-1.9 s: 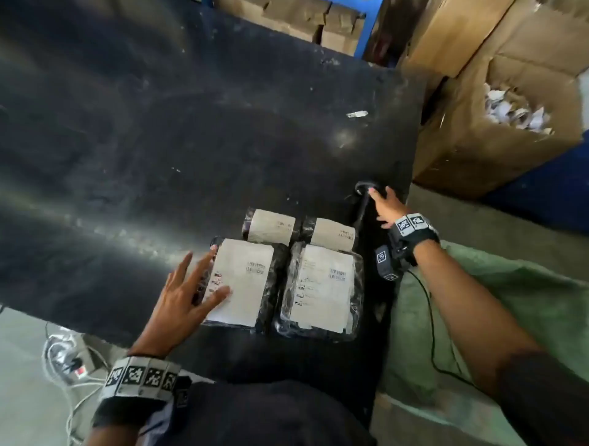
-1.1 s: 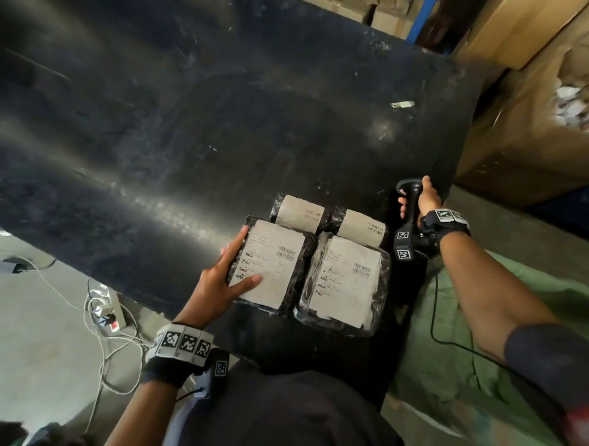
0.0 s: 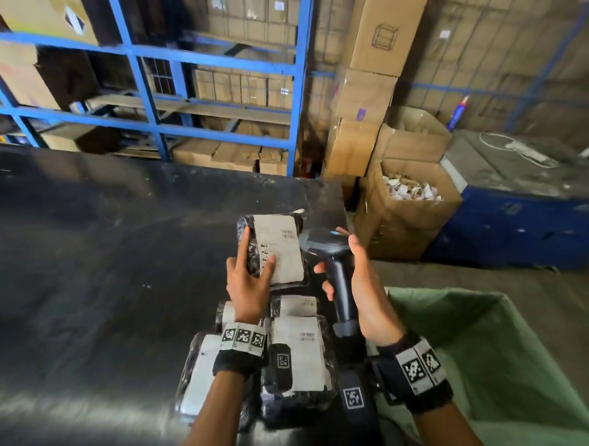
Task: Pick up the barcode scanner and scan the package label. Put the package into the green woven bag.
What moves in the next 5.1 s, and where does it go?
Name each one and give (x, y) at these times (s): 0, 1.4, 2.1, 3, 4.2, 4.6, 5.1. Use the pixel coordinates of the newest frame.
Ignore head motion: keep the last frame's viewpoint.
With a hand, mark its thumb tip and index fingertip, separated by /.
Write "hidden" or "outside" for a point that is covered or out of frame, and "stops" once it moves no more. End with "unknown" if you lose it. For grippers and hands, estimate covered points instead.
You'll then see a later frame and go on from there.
black handheld barcode scanner: (338, 271) (345, 374) (341, 404) stops
flat black package with printed white label: (274, 249) (267, 277) (300, 289) (435, 303) (387, 359) (398, 362) (402, 367)
left hand: (272, 257)/(243, 230) (263, 286)/(232, 261) (294, 296)/(268, 267) (416, 310)/(389, 279) (404, 379)/(389, 340) (412, 376)/(395, 341) (308, 365)/(281, 336)
right hand: (352, 236)/(334, 229) (357, 354)/(356, 351) (354, 329)/(360, 309) (448, 310)/(449, 284) (393, 360)/(398, 345) (396, 343)/(398, 340) (359, 361)/(355, 348)

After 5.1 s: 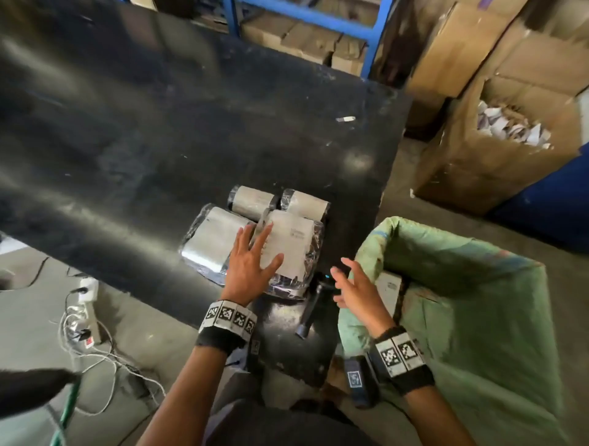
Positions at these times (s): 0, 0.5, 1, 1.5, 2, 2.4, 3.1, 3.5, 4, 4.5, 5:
black handheld barcode scanner: (314, 302) (314, 302) (318, 301) (320, 305) (332, 275) (331, 233) (329, 233) (328, 268) (316, 288) (319, 292) (319, 292)
flat black package with printed white label: (289, 248) (289, 248) (290, 246) (294, 243) (270, 225) (270, 206) (270, 208) (255, 205) (270, 195) (316, 204) (398, 232)
left hand: (283, 254)/(269, 225) (278, 261)/(263, 223) (284, 265)/(270, 225) (296, 245)/(274, 221) (258, 230)/(242, 205) (258, 217)/(237, 190) (264, 218)/(241, 191) (247, 214)/(224, 185) (259, 202)/(243, 172) (302, 208)/(290, 177) (378, 235)/(367, 198)
right hand: (332, 268)/(337, 259) (314, 278)/(334, 272) (320, 276)/(333, 271) (327, 276)/(336, 272) (345, 252)/(348, 243) (352, 199)/(343, 180) (342, 199)/(339, 186) (335, 249)/(343, 245) (328, 268)/(343, 265) (339, 214)/(360, 190) (418, 245)/(437, 219)

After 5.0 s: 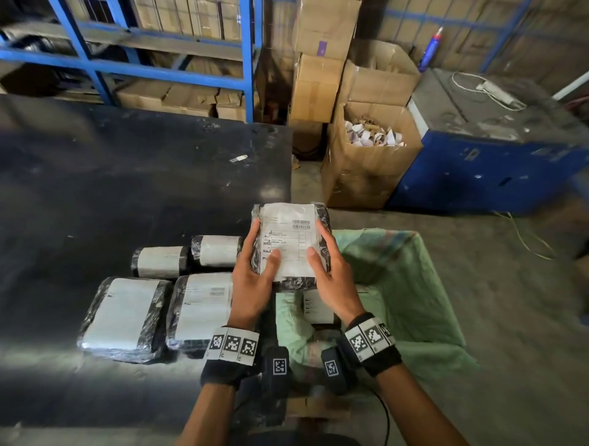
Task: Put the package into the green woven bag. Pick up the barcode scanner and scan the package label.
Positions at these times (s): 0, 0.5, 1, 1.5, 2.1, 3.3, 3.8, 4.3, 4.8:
black handheld barcode scanner: (255, 325) (255, 325) (255, 325) (255, 325) hidden (252, 320) (252, 309) (204, 240) (207, 239)
flat black package with printed white label: (291, 243) (367, 287) (359, 290) (361, 300) stops
flat black package with mostly blank label: (124, 316) (124, 316) (124, 316) (124, 316) (124, 316) (127, 313) (117, 293) (162, 209) (189, 217)
left hand: (277, 251)/(258, 222) (323, 296)/(306, 272) (313, 300)/(299, 272) (304, 301)/(299, 271) (284, 282)/(284, 271) (113, 330)/(101, 296) (103, 298)/(95, 268) (150, 218)/(128, 190) (180, 226)/(159, 199)
right hand: (310, 248)/(318, 221) (371, 273)/(371, 259) (367, 285)/(370, 271) (374, 306)/(374, 287) (333, 260)/(330, 253) (246, 302)/(258, 292) (251, 285)/(258, 280) (220, 205)/(217, 191) (219, 199)/(209, 203)

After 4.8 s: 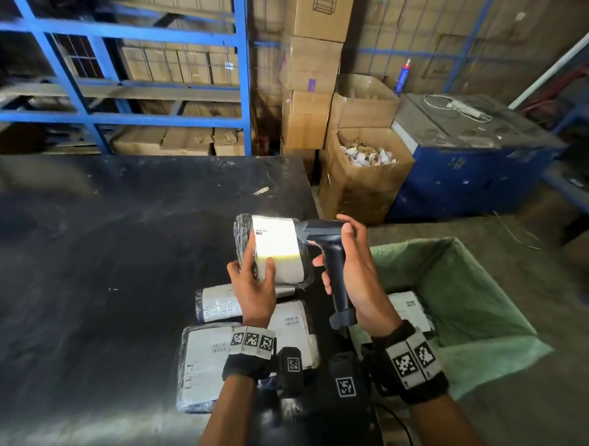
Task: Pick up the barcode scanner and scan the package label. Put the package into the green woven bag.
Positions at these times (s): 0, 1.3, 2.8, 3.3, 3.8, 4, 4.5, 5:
black handheld barcode scanner: (333, 264) (335, 341) (337, 347) (337, 347) (337, 347) (337, 347) (329, 351) (331, 350)
flat black package with mostly blank label: (273, 249) (279, 281) (390, 300) (368, 309) (377, 310) stops
left hand: (269, 259)/(248, 235) (273, 289)/(254, 264) (378, 315)/(365, 287) (374, 312)/(360, 286) (343, 307)/(326, 290) (297, 332)/(268, 315) (292, 356)/(251, 325) (300, 356)/(258, 323)
right hand: (345, 225)/(323, 231) (330, 325)/(337, 313) (399, 289)/(397, 282) (379, 315)/(376, 291) (370, 261)/(365, 257) (342, 294)/(334, 284) (323, 334)/(335, 316) (326, 337)/(337, 321)

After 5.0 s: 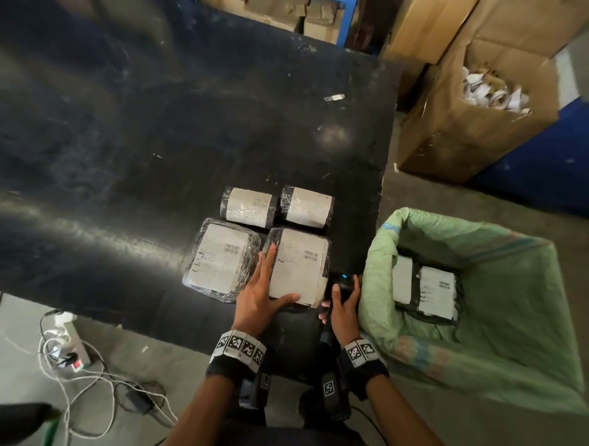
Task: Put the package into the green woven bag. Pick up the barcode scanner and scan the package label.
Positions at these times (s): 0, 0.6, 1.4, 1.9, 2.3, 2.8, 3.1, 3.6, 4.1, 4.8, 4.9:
black handheld barcode scanner: (335, 299) (345, 300) (375, 248) (381, 254) (359, 256) (335, 288) (339, 289) (340, 294) stops
flat black package with white barcode label: (298, 267) (303, 264) (298, 220) (299, 221) (276, 228) (245, 229) (257, 226) (288, 227) (368, 232) (464, 289) (459, 290)
left hand: (300, 294)/(271, 246) (302, 275)/(278, 243) (297, 235)/(267, 205) (298, 235)/(267, 205) (275, 243)/(240, 213) (242, 245)/(201, 215) (255, 239)/(218, 207) (282, 241)/(251, 204) (358, 244)/(335, 205) (407, 287)/(398, 256) (399, 287)/(398, 255)
right hand: (334, 286)/(354, 275) (340, 278)/(353, 267) (399, 212)/(389, 193) (405, 213)/(388, 196) (376, 229)/(377, 217) (342, 274)/(351, 267) (335, 274)/(356, 266) (353, 240)/(367, 215) (388, 243)/(401, 211) (478, 282)/(477, 266) (474, 282)/(475, 268)

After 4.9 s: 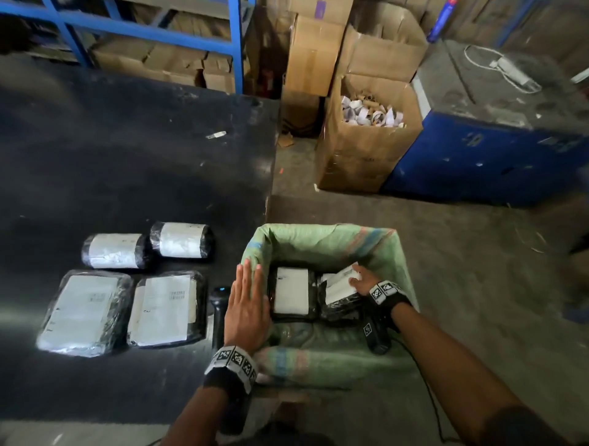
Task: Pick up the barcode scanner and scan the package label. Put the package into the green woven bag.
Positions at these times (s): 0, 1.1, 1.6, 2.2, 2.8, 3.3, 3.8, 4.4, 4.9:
black handheld barcode scanner: (219, 313) (219, 313) (216, 314) (217, 312) (217, 316) (189, 294) (99, 274) (114, 270) (212, 305)
flat black package with printed white label: (86, 312) (86, 312) (86, 312) (96, 310) (96, 304) (60, 284) (102, 253) (105, 245) (88, 267)
left hand: (263, 298)/(257, 268) (226, 281)/(228, 261) (81, 335)/(55, 299) (65, 342)/(55, 302) (71, 308)/(58, 290) (28, 302)/outside (75, 268)/(31, 244) (82, 261)/(38, 239) (55, 287)/(14, 263)
right hand: (349, 279)/(353, 265) (302, 256)/(301, 247) (194, 305)/(222, 287) (209, 292)/(224, 283) (210, 293)/(223, 285) (193, 269)/(198, 257) (112, 224)/(112, 214) (133, 223)/(133, 214) (215, 288)/(227, 280)

